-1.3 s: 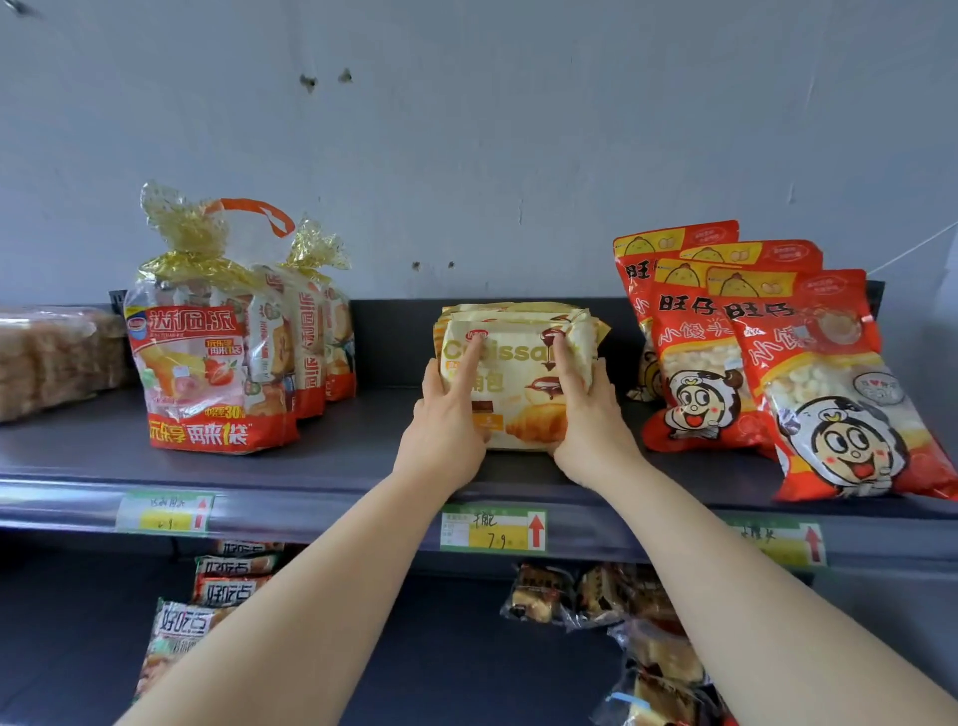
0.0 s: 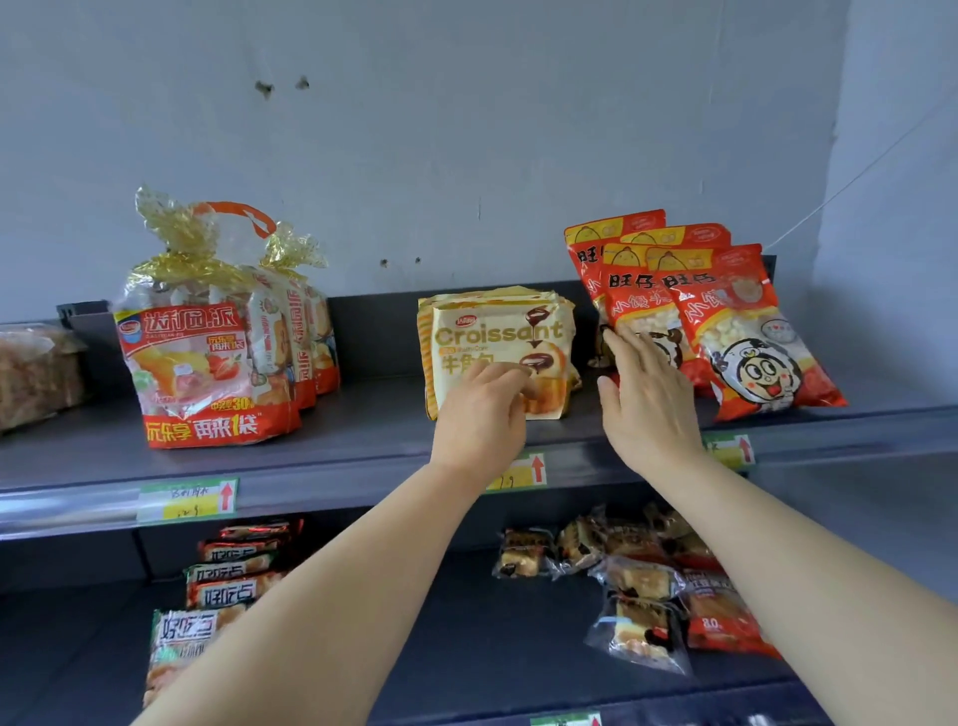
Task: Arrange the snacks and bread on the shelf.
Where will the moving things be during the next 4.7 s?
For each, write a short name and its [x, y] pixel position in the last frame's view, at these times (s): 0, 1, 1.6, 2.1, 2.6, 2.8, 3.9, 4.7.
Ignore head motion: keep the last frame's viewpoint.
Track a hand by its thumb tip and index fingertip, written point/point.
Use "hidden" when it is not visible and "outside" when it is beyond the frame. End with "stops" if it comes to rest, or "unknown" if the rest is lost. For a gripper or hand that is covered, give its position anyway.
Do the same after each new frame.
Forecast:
red Wangzai snack bag: [748, 335] [736, 335] [773, 299] [764, 304] [761, 306] [738, 305] [717, 307] [698, 313]
red Wangzai snack bag: [647, 317] [647, 315] [683, 293] [683, 300] [667, 304] [649, 304] [654, 275] hidden
red Wangzai snack bag: [674, 240] [674, 240] [674, 240] [674, 240] [662, 267] [648, 262] hidden hidden
left hand: [509, 393]/[531, 393] [661, 342]/[623, 336] [718, 351]/[672, 326] [680, 343]/[690, 320] [664, 320]/[656, 328] [642, 312]/[639, 322] [735, 319]/[689, 304] [731, 361]/[670, 323]
right hand: [603, 373]/[611, 328] [747, 345]/[760, 351] [794, 339]/[799, 323] [760, 343]/[788, 316] [761, 345]/[791, 313] [744, 344]/[771, 312] [722, 355]/[759, 301] [758, 265]/[697, 301]

